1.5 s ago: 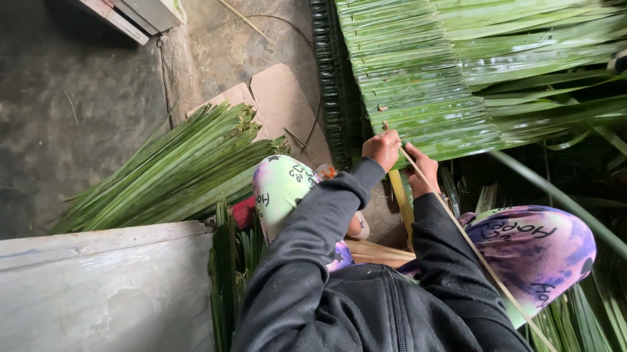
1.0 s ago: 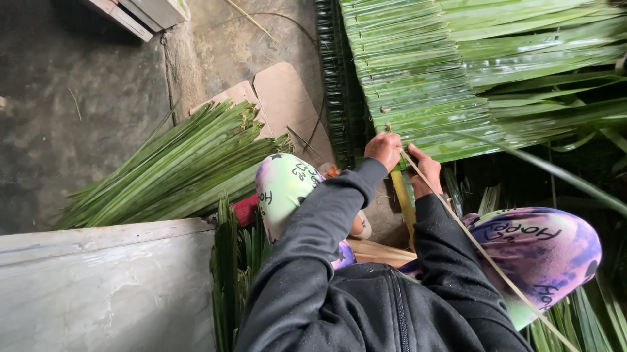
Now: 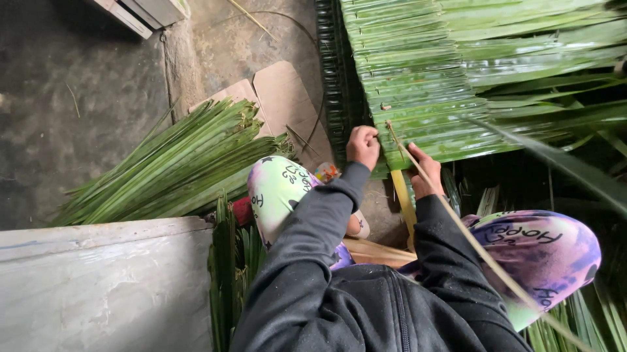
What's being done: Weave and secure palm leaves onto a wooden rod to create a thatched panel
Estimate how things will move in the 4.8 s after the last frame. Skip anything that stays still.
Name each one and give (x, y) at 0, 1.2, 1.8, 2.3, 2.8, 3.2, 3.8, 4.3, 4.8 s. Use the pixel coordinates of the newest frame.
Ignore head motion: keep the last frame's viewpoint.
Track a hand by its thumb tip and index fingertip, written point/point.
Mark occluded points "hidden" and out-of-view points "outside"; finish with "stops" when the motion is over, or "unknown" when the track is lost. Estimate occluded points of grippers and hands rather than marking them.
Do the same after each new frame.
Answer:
long thin binding strip: (477, 244) (477, 234) (482, 243) (488, 245) (486, 236) (477, 238) (383, 75) (307, 74) (378, 124)
left hand: (379, 142)/(380, 136) (385, 179)/(385, 178) (386, 169)/(388, 171) (386, 169)/(391, 170) (401, 157)/(396, 150) (393, 135)/(392, 134) (402, 130)/(406, 122) outside (380, 102)/(379, 101)
right hand: (409, 139)/(412, 148) (410, 137)/(412, 146) (412, 139)/(414, 147) (412, 139)/(414, 147) (408, 139)/(411, 147) (406, 172)/(400, 144) (396, 143)/(398, 148) (394, 144)/(402, 153) (394, 144)/(399, 153)

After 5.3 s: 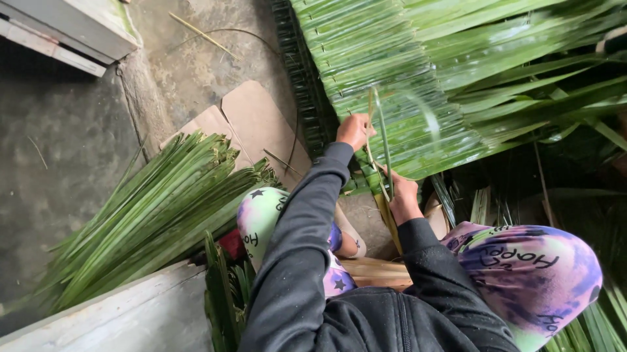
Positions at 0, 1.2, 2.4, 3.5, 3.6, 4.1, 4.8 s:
long thin binding strip: (376, 112) (395, 212) (428, 248) (424, 247) (419, 235) (424, 235) (410, 231)
left hand: (373, 133)/(370, 132) (461, 320)/(459, 276) (391, 181)/(375, 183) (390, 184)/(382, 183) (393, 185)/(382, 186) (392, 200)/(392, 198) (447, 280)/(435, 281)

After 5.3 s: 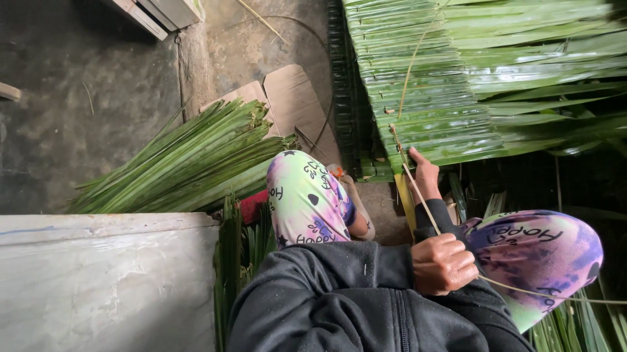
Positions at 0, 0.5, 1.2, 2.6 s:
long thin binding strip: (432, 221) (433, 222) (426, 212) (438, 155)
left hand: (473, 268)/(463, 270) (472, 269)/(462, 273) (468, 274)/(458, 253) (369, 186)/(362, 183)
right hand: (415, 149)/(413, 148) (414, 148)/(412, 148) (412, 147)/(411, 148) (418, 158)/(411, 163)

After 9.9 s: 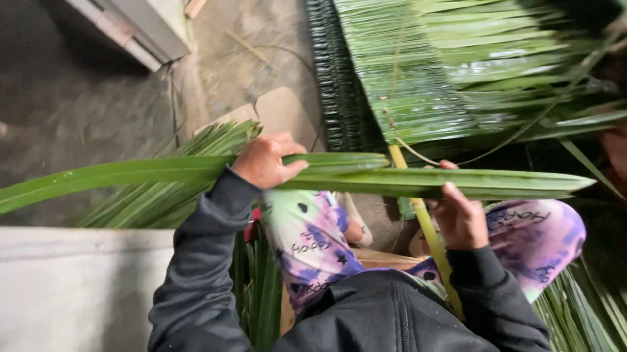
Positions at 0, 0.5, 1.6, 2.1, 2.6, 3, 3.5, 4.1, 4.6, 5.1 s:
long pointed green palm leaf: (402, 182) (372, 185) (366, 182) (358, 176) (359, 178) (360, 177) stops
green palm leaf: (201, 168) (330, 168) (356, 165) (381, 161) stops
left hand: (303, 166)/(303, 156) (340, 170)/(340, 161) (420, 164)/(422, 153) (376, 165)/(373, 156) (379, 162)/(377, 153) (377, 159)/(377, 149) stops
right hand: (450, 187)/(447, 163) (421, 183)/(417, 182) (413, 166)/(409, 171) (435, 158)/(437, 169) (437, 151)/(439, 160) (439, 146)/(443, 154) (412, 150)/(417, 159) (407, 149)/(412, 159) stops

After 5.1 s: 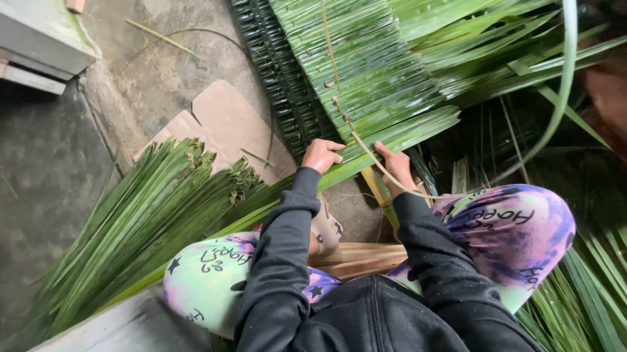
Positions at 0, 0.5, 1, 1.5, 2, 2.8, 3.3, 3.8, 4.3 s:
long pointed green palm leaf: (334, 176) (337, 171) (336, 175) (337, 178) (360, 163) (397, 144) (412, 128) (422, 101) (448, 117)
green palm leaf: (351, 154) (351, 152) (351, 154) (353, 156) (363, 151) (394, 137) (408, 121) (416, 93) (443, 110)
left hand: (340, 162)/(343, 147) (337, 160)/(339, 146) (342, 162)/(342, 150) (345, 162)/(344, 150) (353, 159)/(336, 161) (364, 147)/(354, 150) (365, 143)/(355, 141) (366, 145)/(351, 144) (365, 149)/(352, 147)
right hand: (374, 141)/(382, 149) (373, 140)/(378, 148) (369, 144)/(378, 152) (375, 146)/(383, 149) (378, 144)/(384, 146) (377, 145)/(385, 157) (385, 139)/(397, 140) (379, 142)/(387, 136) (401, 119)/(409, 129)

